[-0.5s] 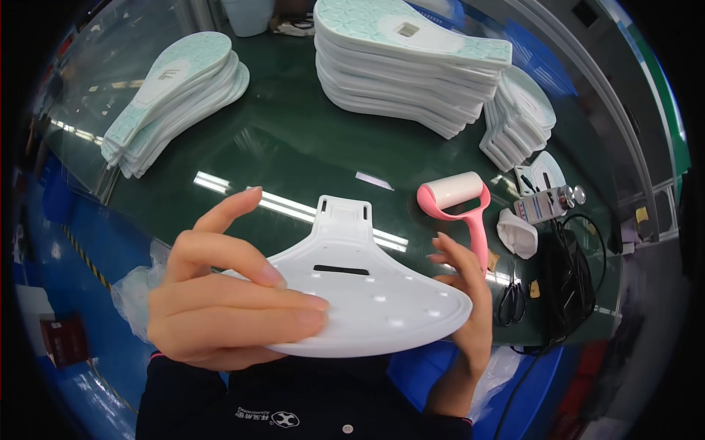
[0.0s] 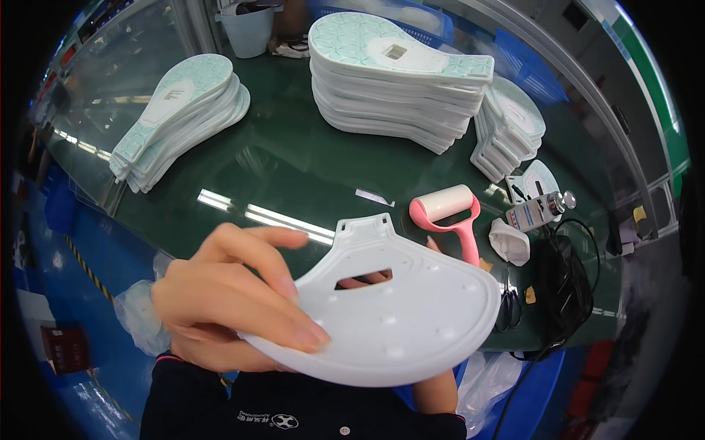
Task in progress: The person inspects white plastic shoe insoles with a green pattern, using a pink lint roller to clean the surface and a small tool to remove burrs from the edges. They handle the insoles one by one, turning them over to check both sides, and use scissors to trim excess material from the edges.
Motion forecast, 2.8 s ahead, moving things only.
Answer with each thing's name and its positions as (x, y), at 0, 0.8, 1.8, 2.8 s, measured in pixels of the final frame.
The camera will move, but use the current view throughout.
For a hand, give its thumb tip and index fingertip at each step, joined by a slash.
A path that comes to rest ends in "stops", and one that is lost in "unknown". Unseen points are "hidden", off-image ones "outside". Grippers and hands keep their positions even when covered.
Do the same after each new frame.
white plastic insole with green pattern: (369, 291) (378, 267) (389, 318) (375, 322)
left hand: (302, 356)/(313, 337) (304, 257)/(288, 201) (332, 351)/(376, 330) (319, 354)/(353, 321)
right hand: (426, 245)/(375, 231) (455, 279)/(465, 244) (406, 346)/(490, 302) (465, 237)/(488, 215)

